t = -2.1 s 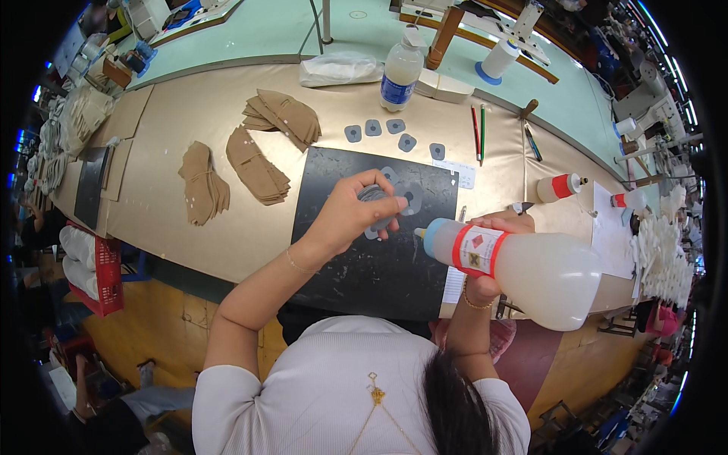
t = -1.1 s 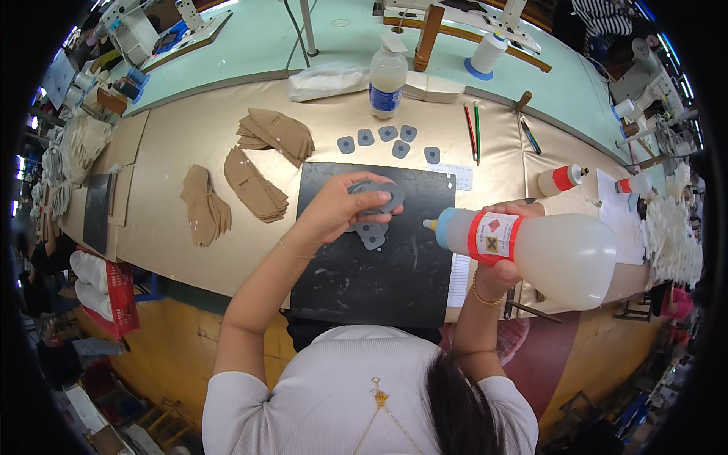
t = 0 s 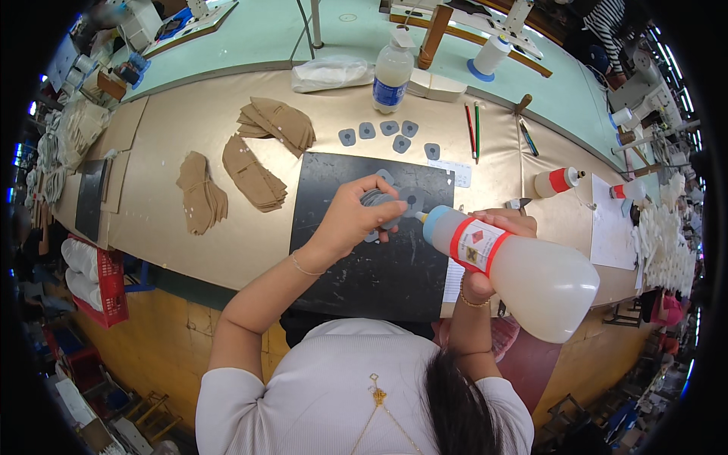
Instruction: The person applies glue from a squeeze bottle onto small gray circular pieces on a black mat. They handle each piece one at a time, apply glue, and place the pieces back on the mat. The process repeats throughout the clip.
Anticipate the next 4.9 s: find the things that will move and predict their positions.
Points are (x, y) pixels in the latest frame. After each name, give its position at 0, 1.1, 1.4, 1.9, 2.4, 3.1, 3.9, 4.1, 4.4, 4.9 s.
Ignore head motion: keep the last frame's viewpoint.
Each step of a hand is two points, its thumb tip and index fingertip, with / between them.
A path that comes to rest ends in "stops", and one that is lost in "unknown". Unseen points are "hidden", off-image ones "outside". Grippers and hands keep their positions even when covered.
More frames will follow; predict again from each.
large glue squeeze bottle with red label: (514, 265) (524, 245) (521, 241) (511, 246) (520, 255) (508, 254) (496, 231) (504, 232) (508, 225) (505, 244)
stack of small gray pieces: (377, 201) (354, 150) (346, 194) (374, 210) (367, 202) (368, 197) (334, 116) (321, 111) (333, 162) (366, 204)
small gray piece: (411, 201) (377, 146) stops
small gray piece: hidden hidden (370, 193) (390, 214) (392, 205) (395, 200) (346, 117) stops
small gray piece: hidden hidden hidden hidden hidden hidden hidden hidden (354, 160) (387, 206)
left hand: (405, 206)/(394, 202) (366, 145)/(368, 140) (367, 197)/(369, 190) (398, 226)/(394, 217) (390, 205)/(391, 204) (392, 203)/(391, 199) (346, 116)/(340, 118) (338, 110)/(335, 109) (351, 161)/(351, 154) (393, 218)/(393, 208)
right hand: (465, 293)/(497, 215) (499, 267)/(501, 206) (492, 272)/(498, 196) (464, 277)/(488, 195) (488, 294)/(502, 203) (468, 282)/(484, 210) (476, 258)/(470, 203) (482, 255)/(480, 202) (484, 247)/(483, 187) (453, 269)/(481, 189)

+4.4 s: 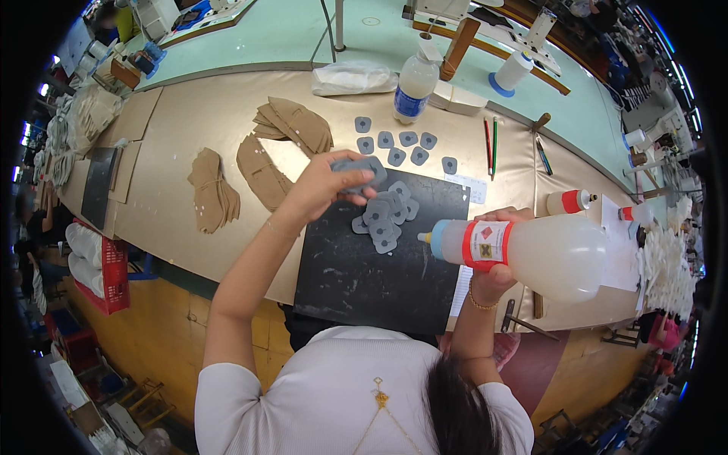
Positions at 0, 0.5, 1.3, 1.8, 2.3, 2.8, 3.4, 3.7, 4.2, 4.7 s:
large glue squeeze bottle with red label: (523, 251) (520, 273) (503, 268) (512, 261) (521, 257) (516, 261) (510, 278) (499, 276) (521, 271) (533, 261)
stack of small gray pieces: (351, 172) (383, 219) (378, 207) (350, 149) (347, 160) (377, 217) (373, 211) (372, 208) (421, 152) (379, 191)
small gray piece: (373, 172) (405, 222) (407, 212) (369, 153) stops
small gray piece: hidden hidden hidden hidden (359, 162) (401, 224) (405, 217) (404, 216) (436, 163) (433, 169)
left hand: (369, 173)/(369, 164) (409, 235)/(410, 224) (403, 213)/(403, 210) (365, 149)/(362, 150) (359, 160)/(363, 154) (401, 226)/(398, 221) (399, 216)/(394, 212) (401, 215)/(394, 211) (435, 161)/(429, 158) (398, 193)/(400, 188)
right hand: (499, 274)/(501, 211) (469, 294)/(500, 215) (458, 291)/(485, 218) (479, 282)/(491, 220) (495, 279)/(500, 214) (466, 287)/(498, 205) (464, 308)/(494, 225) (448, 297)/(476, 227) (493, 294)/(498, 233) (511, 277)/(514, 217)

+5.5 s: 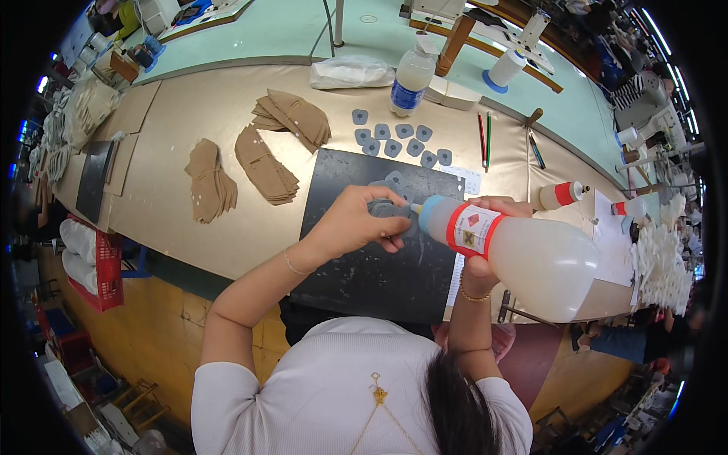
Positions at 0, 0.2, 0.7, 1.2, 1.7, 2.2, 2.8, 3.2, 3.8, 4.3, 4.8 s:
large glue squeeze bottle with red label: (512, 250) (522, 250) (503, 253) (516, 249) (527, 240) (527, 241) (528, 260) (512, 259) (521, 254) (529, 251) (534, 248)
stack of small gray pieces: (381, 208) (380, 204) (378, 195) (377, 122) (370, 148) (385, 194) (382, 193) (382, 192) (375, 131) (388, 153) (378, 188)
small gray piece: (402, 213) (408, 213) (408, 202) (392, 127) stops
small gray piece: hidden hidden hidden hidden (389, 146) (413, 198) (414, 200) (416, 195) (395, 138) (400, 143) (406, 149)
left hand: (408, 221)/(406, 213) (406, 212)/(404, 207) (406, 201)/(403, 196) (391, 129)/(386, 127) (386, 143)/(386, 139) (412, 204)/(408, 197) (411, 204)/(404, 202) (414, 201)/(403, 201) (394, 138)/(387, 140) (397, 138)/(401, 139) (408, 200)/(400, 193)
right hand: (468, 271)/(495, 198) (476, 267)/(505, 198) (458, 275)/(482, 207) (487, 269)/(491, 212) (504, 257)/(503, 200) (485, 263)/(513, 193) (495, 281)/(513, 210) (467, 279)/(495, 209) (490, 274)/(500, 214) (500, 266)/(509, 212) (501, 269)/(517, 199)

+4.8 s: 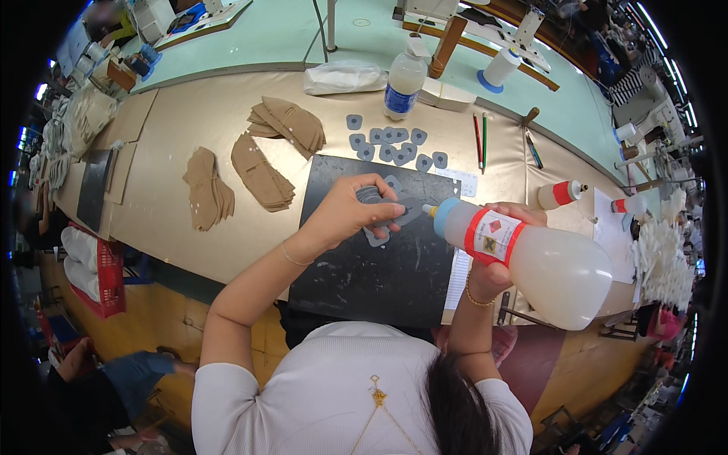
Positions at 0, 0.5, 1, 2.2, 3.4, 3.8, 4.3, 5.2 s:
large glue squeeze bottle with red label: (528, 257) (523, 261) (509, 277) (537, 262) (515, 274) (496, 269) (508, 261) (513, 254)
stack of small gray pieces: (371, 198) (370, 206) (370, 204) (391, 161) (365, 209) (368, 203) (343, 138) (361, 199)
small gray piece: (405, 212) (410, 218) (408, 209) (421, 143) stops
small gray piece: hidden hidden hidden (402, 160) (397, 216) (402, 205) (365, 134) (364, 121)
left hand: (401, 209)/(393, 203) (404, 218)/(393, 212) (404, 211)/(395, 210) (399, 152)/(404, 149) (396, 214)/(389, 214) (401, 210)/(389, 210) (368, 142)/(362, 145) (384, 205)/(383, 197)
right hand: (492, 280)/(511, 206) (480, 280)/(509, 208) (462, 307)/(492, 224) (512, 288)/(521, 219) (471, 301)/(504, 223) (445, 292)/(481, 219) (475, 289)/(493, 218) (470, 277)/(499, 204)

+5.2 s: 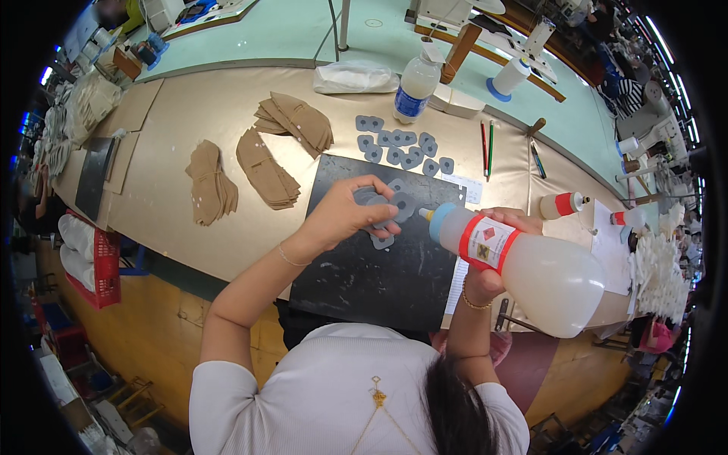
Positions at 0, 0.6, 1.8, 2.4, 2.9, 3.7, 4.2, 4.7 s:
large glue squeeze bottle with red label: (520, 264) (528, 270) (511, 275) (522, 258) (514, 260) (503, 269) (513, 266) (523, 260)
stack of small gray pieces: (370, 201) (377, 210) (341, 131) (360, 181) (383, 207) (382, 197) (371, 127) (358, 154)
small gray piece: (400, 206) (411, 219) (354, 140) stops
small gray piece: hidden hidden hidden (391, 187) (408, 209) (412, 201) (388, 131) (387, 127)
left hand: (393, 209)/(391, 200) (405, 220)/(404, 213) (355, 133)/(349, 134) (385, 190)/(385, 183) (411, 220)/(407, 214) (410, 202)/(404, 201) (388, 132)/(383, 136) (372, 151)/(377, 147)
right hand: (479, 284)/(508, 214) (487, 291)/(517, 217) (476, 297)/(492, 231) (480, 285)/(509, 208) (465, 285)/(502, 206) (452, 292)/(488, 219) (484, 290)/(496, 225) (493, 286)/(507, 215)

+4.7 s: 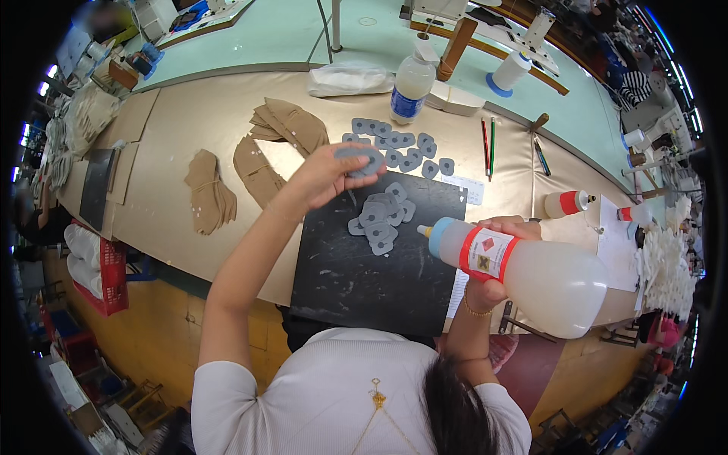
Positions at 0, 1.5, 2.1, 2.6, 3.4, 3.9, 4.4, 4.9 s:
large glue squeeze bottle with red label: (521, 271) (503, 287) (524, 290) (512, 266) (537, 240) (527, 272) (492, 294) (503, 287)
stack of small gray pieces: (353, 159) (370, 207) (390, 133) (363, 195) (366, 196) (356, 198) (352, 212) (345, 148)
small gray piece: (371, 162) (410, 206) (405, 141) hidden hidden hidden hidden hidden
small gray piece: hidden hidden hidden (395, 203) (396, 200) (394, 205) (392, 210) (367, 150)
left hand: (366, 156)/(372, 151) (406, 214)/(390, 213) (406, 141)/(399, 139) (391, 201)/(388, 192) (391, 202)/(389, 197) (381, 205)/(377, 202) (384, 214)/(378, 213) (364, 151)/(361, 151)
right hand: (488, 299)/(505, 221) (452, 315)/(493, 237) (484, 315)/(511, 240) (468, 290)/(503, 213) (517, 277)/(523, 206) (499, 298)/(511, 213) (443, 328)/(483, 241) (458, 324)/(491, 238)

